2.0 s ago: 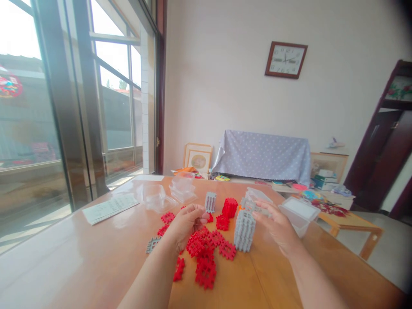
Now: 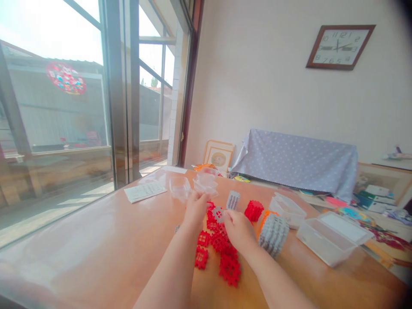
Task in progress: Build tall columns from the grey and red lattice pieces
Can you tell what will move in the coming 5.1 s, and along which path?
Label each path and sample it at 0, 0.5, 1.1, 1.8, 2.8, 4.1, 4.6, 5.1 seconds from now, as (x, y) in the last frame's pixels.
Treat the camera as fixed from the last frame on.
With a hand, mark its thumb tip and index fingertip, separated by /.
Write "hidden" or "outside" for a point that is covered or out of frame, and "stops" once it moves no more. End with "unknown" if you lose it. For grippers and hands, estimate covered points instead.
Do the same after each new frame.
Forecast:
grey lattice piece: (219, 215) (233, 215) (245, 220) (280, 216) stops
left hand: (211, 194)/(209, 198) (237, 210)/(233, 214) (242, 214)/(243, 217) (229, 203)/(228, 204) (248, 200)/(248, 206) (270, 203)/(271, 210) (265, 247)/(261, 237) (260, 250)/(256, 248)
right hand: (227, 214)/(225, 222) (239, 223)/(236, 214) (252, 230)/(251, 212) (288, 224)/(285, 214) (310, 219)/(285, 208) unknown

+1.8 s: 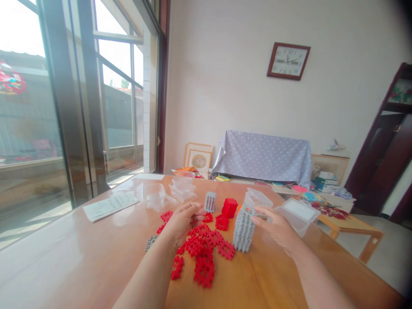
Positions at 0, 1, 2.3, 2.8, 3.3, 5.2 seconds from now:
left hand: (201, 206)/(201, 207) (217, 200)/(220, 206) (239, 200)/(242, 207) (238, 242)/(234, 234) (233, 247)/(229, 246) (241, 214)/(258, 217)
right hand: (254, 217)/(253, 208) (271, 209)/(253, 203) unknown

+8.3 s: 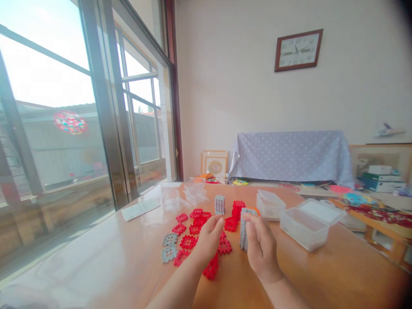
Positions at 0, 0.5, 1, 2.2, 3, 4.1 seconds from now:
grey lattice piece: (170, 240) (171, 247) (171, 254) (225, 215) (220, 225) (247, 210)
left hand: (223, 220)/(226, 216) (177, 234)/(176, 226) (175, 240)/(173, 233) (218, 216)/(223, 216) (215, 216)/(219, 218) (211, 214)/(214, 215)
right hand: (249, 226)/(244, 217) (226, 236)/(225, 241) (226, 234)/(228, 245) (233, 227)/(233, 224) (231, 230)/(229, 229) (260, 214)/(260, 214)

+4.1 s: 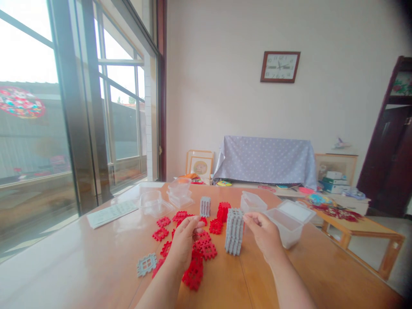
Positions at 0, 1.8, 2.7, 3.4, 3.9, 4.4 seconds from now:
grey lattice piece: (147, 264) hidden (214, 228) (237, 209) (236, 213) (236, 213)
right hand: (247, 216)/(246, 216) (231, 227)/(228, 228) (225, 231)/(223, 233) (247, 215)/(246, 215) (249, 214)/(248, 217) (245, 216)/(244, 217)

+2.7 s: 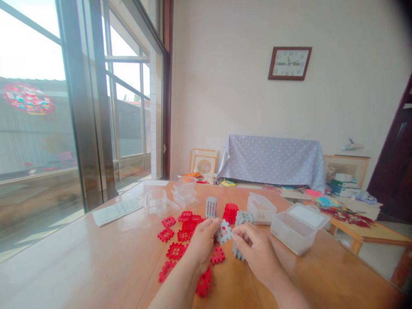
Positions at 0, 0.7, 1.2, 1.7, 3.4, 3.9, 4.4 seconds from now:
grey lattice piece: (223, 232) (247, 212) (245, 217) stops
left hand: (220, 220)/(222, 227) (218, 217)/(230, 216) (226, 221)/(234, 215) (238, 230)/(240, 216) (225, 216)/(232, 211) (191, 208)/(199, 210) (179, 206)/(187, 206)
right hand: (236, 236)/(234, 238) (259, 219)/(257, 219) (261, 218)/(258, 220) (256, 220)/(255, 221) (264, 218)/(262, 230) (253, 229)/(250, 242) outside/(194, 253)

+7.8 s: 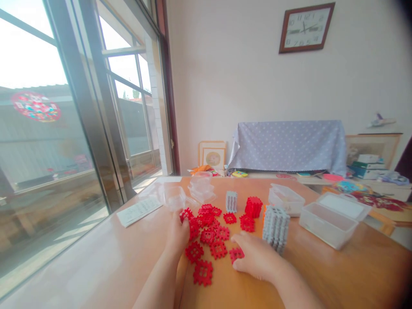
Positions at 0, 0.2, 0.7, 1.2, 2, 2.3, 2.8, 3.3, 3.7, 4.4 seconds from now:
red lattice piece: (236, 255) (233, 245) (227, 244) (233, 243) (236, 247) (238, 248) (226, 236) (220, 237) (219, 247) (220, 252)
left hand: (188, 217)/(186, 211) (189, 219)/(187, 212) (194, 226)/(200, 218) (207, 240)/(212, 238) (214, 261)/(218, 255) (216, 261)/(218, 249) (218, 251)/(219, 243) (218, 236)/(217, 233) (208, 238)/(210, 229) (208, 247)/(212, 242)
right hand: (238, 264)/(232, 245) (236, 252)/(231, 241) (229, 247)/(219, 242) (240, 237)/(234, 237) (234, 256)/(240, 246) (234, 239)/(238, 240) (231, 231)/(231, 227) (231, 249)/(218, 225) (223, 259)/(217, 236) (230, 259)/(217, 241)

